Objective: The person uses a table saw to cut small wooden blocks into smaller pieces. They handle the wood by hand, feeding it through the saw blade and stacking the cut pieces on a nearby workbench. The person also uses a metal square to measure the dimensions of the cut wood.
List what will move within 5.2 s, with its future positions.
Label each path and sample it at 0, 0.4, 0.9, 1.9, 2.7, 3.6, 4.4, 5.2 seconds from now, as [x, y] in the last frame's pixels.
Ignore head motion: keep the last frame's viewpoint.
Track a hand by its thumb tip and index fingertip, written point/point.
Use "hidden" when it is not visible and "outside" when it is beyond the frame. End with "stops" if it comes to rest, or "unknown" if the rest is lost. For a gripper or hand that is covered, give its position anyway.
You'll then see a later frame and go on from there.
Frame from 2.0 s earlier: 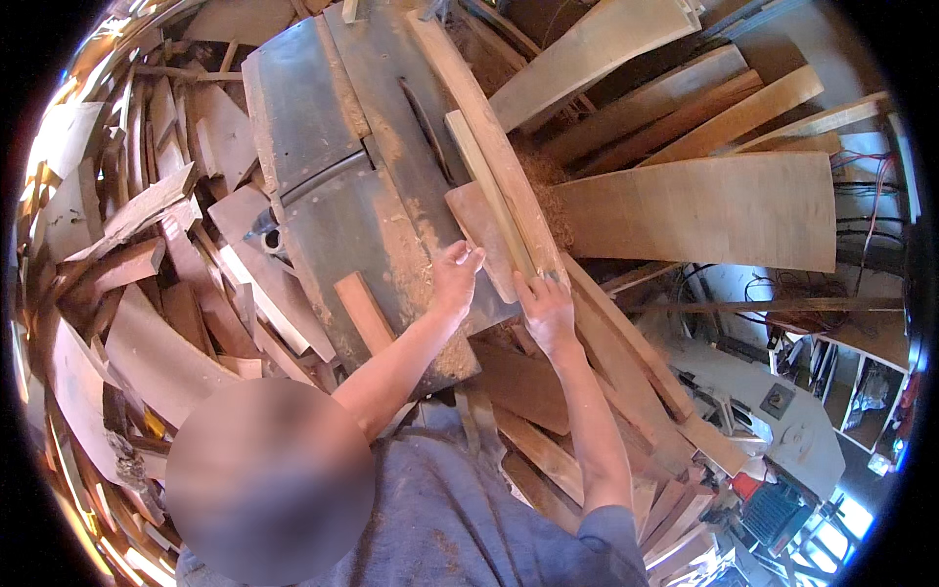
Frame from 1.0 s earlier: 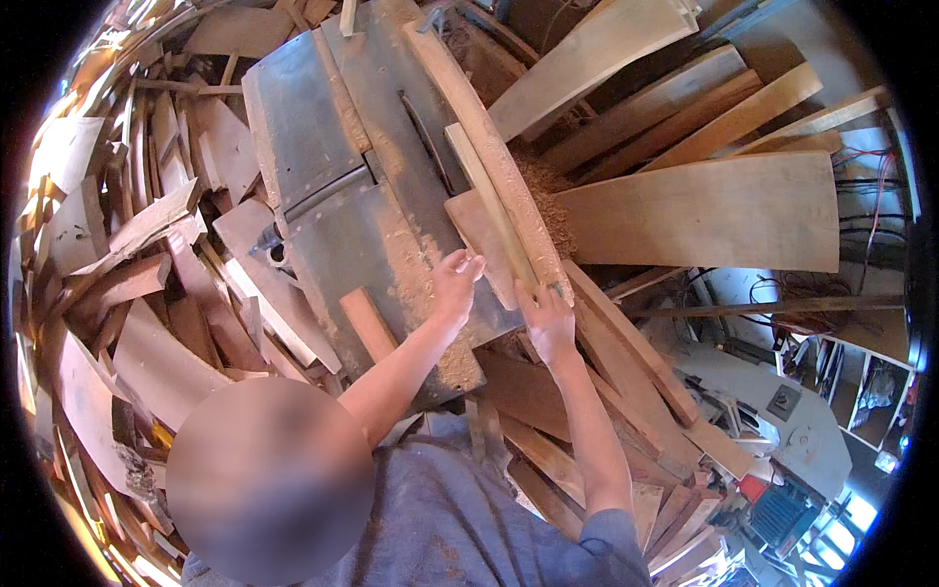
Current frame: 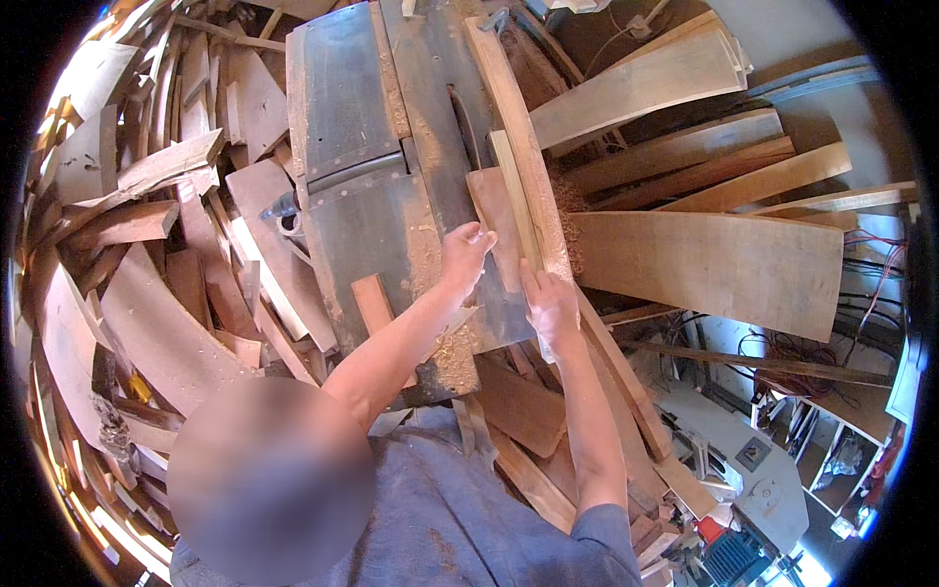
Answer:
reddish wooden block: [499, 227] [496, 219] [496, 211] [491, 195] [491, 180] [485, 164] [483, 149] [479, 135]
thin wooden offcut: hidden hidden hidden [471, 178] [470, 164] [466, 152] [466, 143] [458, 138]
left hand: [492, 234]/[489, 235] [486, 231]/[485, 225] [477, 235]/[484, 215] [468, 220]/[478, 196] [464, 204]/[476, 182] [462, 180]/[466, 168] [460, 172]/[466, 162] [360, 351]/[359, 322]
right hand: [533, 299]/[525, 263] [529, 286]/[523, 254] [527, 281]/[520, 245] [523, 269]/[515, 227] [519, 246]/[512, 210] [515, 224]/[506, 193] [510, 212]/[501, 177] [508, 191]/[498, 163]

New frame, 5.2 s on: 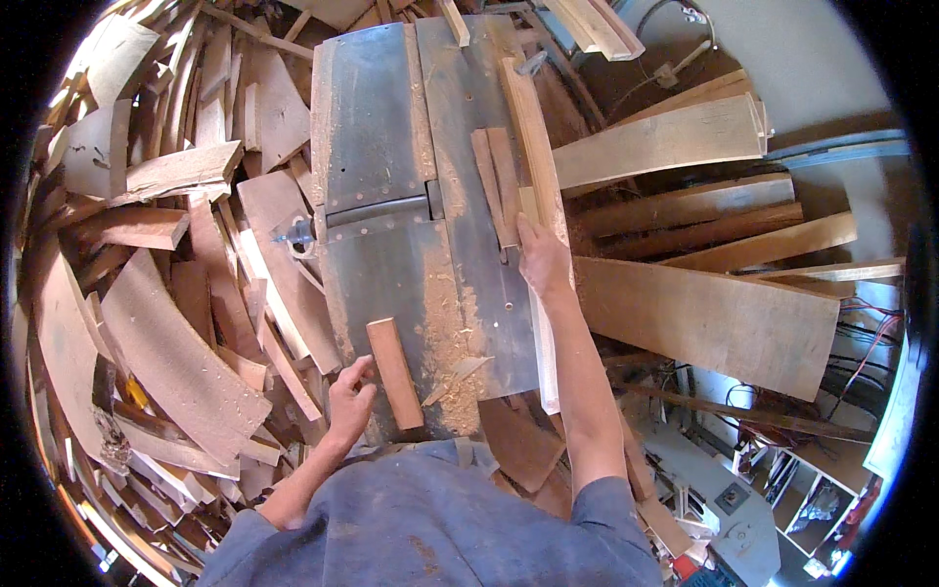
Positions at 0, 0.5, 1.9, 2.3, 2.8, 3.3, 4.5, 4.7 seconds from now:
reddish wooden block: [505, 185] [495, 157] [561, 314] [469, 314] [381, 288] [429, 360] [386, 375] [386, 375]
reddish wooden block: [395, 373] [395, 373] [395, 373] [395, 373] [390, 365] [375, 398] [357, 374] [357, 374]
long pale yellowish wood strip: [541, 304] [541, 304] [541, 304] [541, 304] hidden hidden [535, 374] [513, 462]
left hand: [369, 388]/[370, 360] [363, 402]/[359, 377] [401, 392]/[370, 368] [420, 386]/[379, 361] [421, 366]/[383, 343] [390, 378]/[402, 360] [378, 376]/[360, 349] [378, 379]/[358, 350]
right hand: [527, 245]/[521, 216] [518, 214]/[514, 185] [597, 362]/[579, 361] [475, 353]/[465, 355] [423, 348]/[417, 327] [452, 412]/[456, 391] [525, 462]/[541, 451] [474, 522]/[483, 521]

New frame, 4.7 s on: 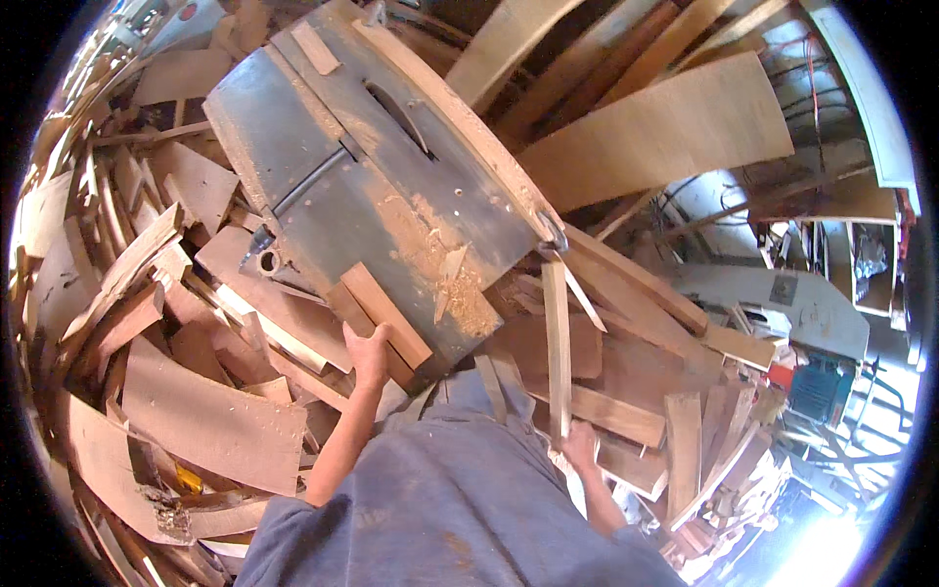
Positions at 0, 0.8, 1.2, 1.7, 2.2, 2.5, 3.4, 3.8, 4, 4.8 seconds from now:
reddish wooden block: [386, 314] [386, 314] [386, 314] [386, 314] [386, 314] [386, 314] [386, 314] [384, 323] [398, 326] [498, 216]
long pale yellowish wood strip: [558, 349] [687, 421] [732, 446] stops
long pinkish wood strip: [716, 477] [716, 477] [716, 477] [720, 473] [714, 480] [747, 506] [536, 244] [514, 189] [497, 167] [508, 197]
left hand: [386, 325]/[357, 313] [366, 307]/[344, 304] [363, 293]/[349, 293] [364, 277]/[345, 272] [376, 289]/[347, 288] [382, 304]/[349, 303] [393, 330]/[367, 323] [375, 339]/[369, 325] [390, 325]/[407, 310] [495, 231]/[483, 225]
right hand: [557, 432]/[566, 427] [625, 483]/[632, 476] [691, 473]/[687, 469] [692, 487]/[702, 492] [696, 500]/[706, 500] [712, 514]/[719, 516] [566, 325]/[576, 314] [555, 265]/[572, 256] [542, 235]/[570, 216] [538, 257]/[540, 246]

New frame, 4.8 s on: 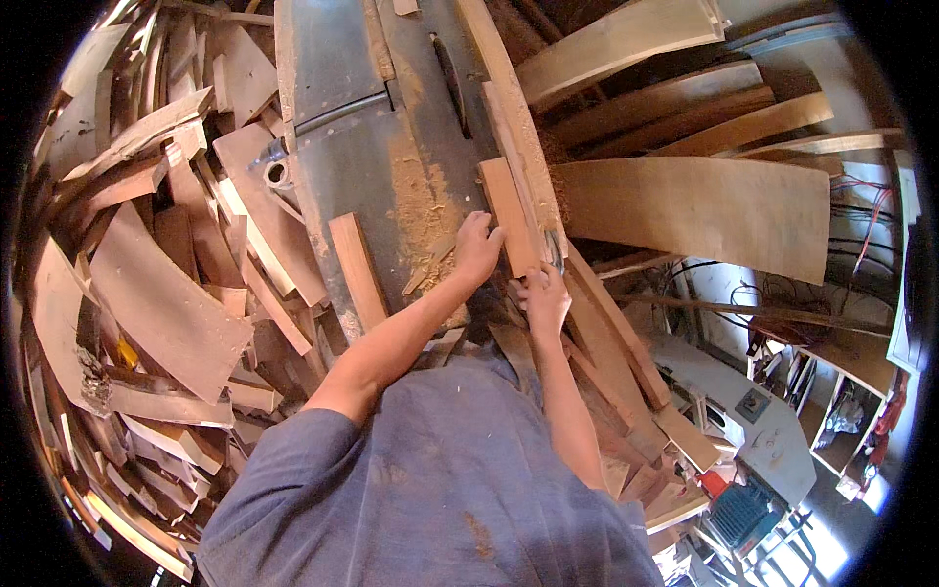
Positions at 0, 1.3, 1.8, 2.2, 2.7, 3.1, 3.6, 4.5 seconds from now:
reddish wooden block: [508, 217] [493, 168] [485, 139] [479, 114] [466, 84] [453, 43] outside [485, 130]
reddish wooden block: [359, 271] [359, 271] [359, 271] [359, 271] [359, 271] [359, 271] [359, 271] [329, 235]
left hand: [499, 230]/[490, 219] [491, 188]/[491, 173] [378, 247]/[373, 234] [343, 308]/[330, 294] [350, 316]/[336, 302] [351, 321]/[338, 306] [352, 322]/[343, 316] [340, 252]/[330, 229]
right hand: [530, 273]/[537, 263] [521, 214]/[514, 189] [514, 186]/[503, 159] [508, 162]/[496, 132] [498, 124]/[484, 99] [480, 77]/[468, 56] [452, 3]/outside [531, 175]/[530, 147]

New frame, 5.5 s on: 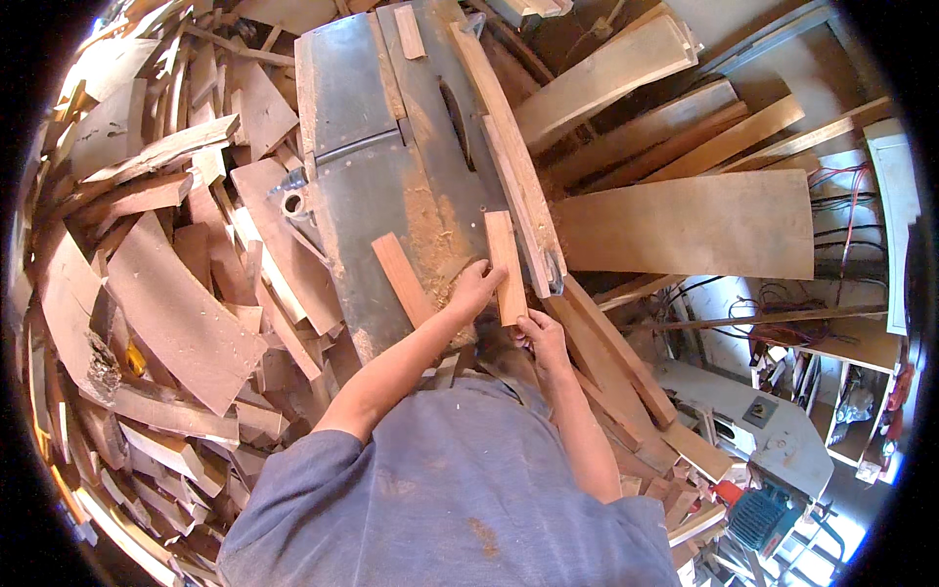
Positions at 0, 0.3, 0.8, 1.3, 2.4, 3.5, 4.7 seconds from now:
reddish wooden block: [505, 267] [512, 255] [511, 248] [505, 228] [488, 174] [478, 137] [441, 48]
left hand: [501, 268]/[495, 270] [508, 273]/[496, 257] [511, 271]/[502, 249] [504, 248]/[494, 227] [355, 282]/[325, 277] [370, 276]/[331, 276] [374, 291]/[332, 295]
right hand: [519, 317]/[514, 314] [529, 310]/[524, 302] [536, 297]/[530, 278] [530, 270]/[524, 247] [517, 212]/[506, 189] [504, 176]/[494, 149] [467, 68]/[457, 57]

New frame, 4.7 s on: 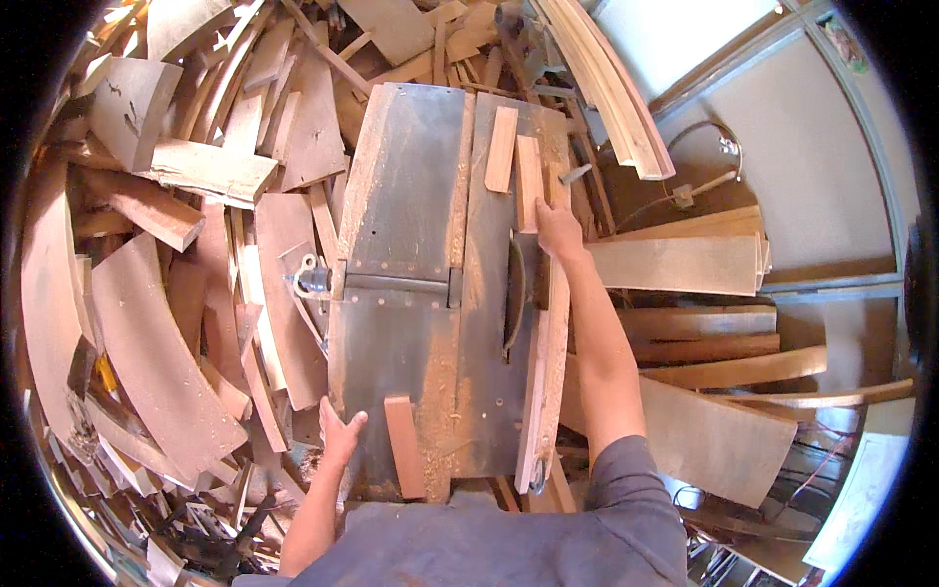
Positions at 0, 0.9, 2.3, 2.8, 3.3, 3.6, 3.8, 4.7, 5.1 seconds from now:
reddish wooden block: [403, 446] [403, 446] [338, 530] [287, 580] [233, 581] outside outside outside outside
reddish wooden block: [530, 182] [644, 276] [368, 513] [310, 552] [243, 555] [219, 565] [214, 575] [199, 563] [208, 577]
left hand: [365, 417]/[321, 396] [371, 406]/[335, 382] [340, 521]/[347, 496] [303, 567]/[307, 543] [252, 573]/[250, 551] [235, 576]/[229, 563] [226, 584]/[223, 571] outside outside
right hand: [546, 221]/[541, 201] [655, 322]/[652, 304] [361, 547]/[372, 517] [321, 579]/[328, 552] [271, 584]/[263, 557] outside/[235, 572] outside/[227, 579] [223, 575]/[200, 557] [230, 582]/[207, 566]

